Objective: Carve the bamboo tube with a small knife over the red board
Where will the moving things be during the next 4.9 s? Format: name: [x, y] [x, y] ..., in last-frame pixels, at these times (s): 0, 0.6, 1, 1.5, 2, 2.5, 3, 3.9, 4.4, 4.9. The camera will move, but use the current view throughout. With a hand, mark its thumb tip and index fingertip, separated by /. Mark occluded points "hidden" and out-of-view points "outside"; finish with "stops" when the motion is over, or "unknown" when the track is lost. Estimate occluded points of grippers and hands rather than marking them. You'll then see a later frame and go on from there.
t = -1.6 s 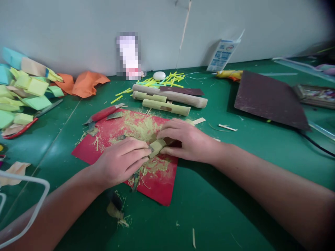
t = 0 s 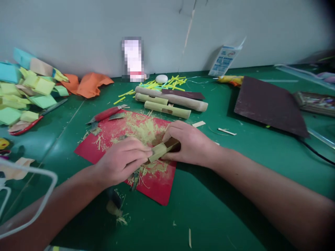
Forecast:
bamboo tube with carved slot: [158, 151] [166, 148] [165, 149] [163, 149] [164, 148] [167, 146] [163, 148] [162, 148] [172, 142] [165, 146]
left hand: [148, 156]/[157, 154] [158, 152]/[165, 152] [157, 152]/[165, 154] [157, 154]/[165, 153] [160, 155]/[167, 155] [158, 155]/[164, 154] [156, 158]/[166, 155] [157, 160]/[165, 155] [160, 159]/[167, 154] [155, 160]/[163, 153]
right hand: [162, 153]/[166, 145] [172, 150]/[177, 138] [171, 151]/[177, 138] [171, 151]/[179, 139] [171, 151]/[179, 139] [172, 150]/[178, 138] [171, 150]/[178, 139] [171, 151]/[177, 138] [171, 149]/[176, 138] [173, 148]/[176, 137]

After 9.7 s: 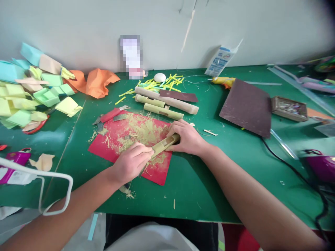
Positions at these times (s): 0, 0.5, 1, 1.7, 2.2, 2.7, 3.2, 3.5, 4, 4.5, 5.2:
left hand: [154, 155]/[161, 151] [155, 153]/[161, 150] [157, 154]/[163, 151] [157, 154]/[163, 150] [154, 155]/[161, 150] [153, 155]/[160, 151] [149, 156]/[156, 151] [150, 155]/[156, 150] [151, 153]/[155, 149] [150, 153]/[152, 151] [145, 151]/[151, 147]

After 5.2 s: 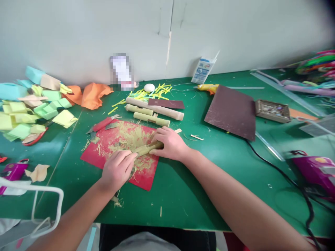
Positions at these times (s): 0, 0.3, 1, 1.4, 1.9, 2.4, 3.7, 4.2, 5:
bamboo tube with carved slot: [143, 150] [143, 151] [140, 146] [140, 145] [143, 148] [143, 144] [144, 146] [143, 145] [141, 143]
small grey scraping tool: hidden hidden [123, 146] [123, 142] [132, 140] hidden hidden hidden [124, 135]
left hand: [133, 158]/[137, 154] [130, 154]/[135, 151] [130, 143]/[130, 140] [130, 139]/[131, 135] [134, 141]/[136, 137] [131, 141]/[136, 138] [136, 141]/[141, 139] [132, 137]/[135, 134] [132, 134]/[130, 134]
right hand: [151, 153]/[153, 144] [154, 153]/[152, 148] [147, 152]/[146, 150] [143, 152]/[143, 150] [145, 156]/[145, 151] [151, 154]/[147, 150] [150, 153]/[147, 139] stops

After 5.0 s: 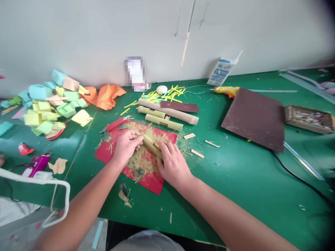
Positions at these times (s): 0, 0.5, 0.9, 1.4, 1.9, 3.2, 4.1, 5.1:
small grey scraping tool: [135, 137] [134, 138] [134, 143] hidden hidden hidden hidden hidden
left hand: [144, 136]/[141, 136] [143, 135]/[141, 134] [141, 140]/[143, 136] [139, 141]/[144, 138] [142, 145]/[147, 139] [146, 145]/[151, 142] stops

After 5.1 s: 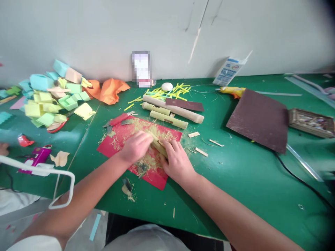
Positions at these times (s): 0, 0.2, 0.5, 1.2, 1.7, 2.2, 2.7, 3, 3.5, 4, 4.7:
left hand: [151, 143]/[155, 141] [151, 142]/[155, 141] [151, 144]/[155, 143] [151, 142]/[155, 141] [149, 143]/[154, 141] [150, 144]/[155, 143] [153, 145]/[157, 144] [156, 149]/[160, 149] stops

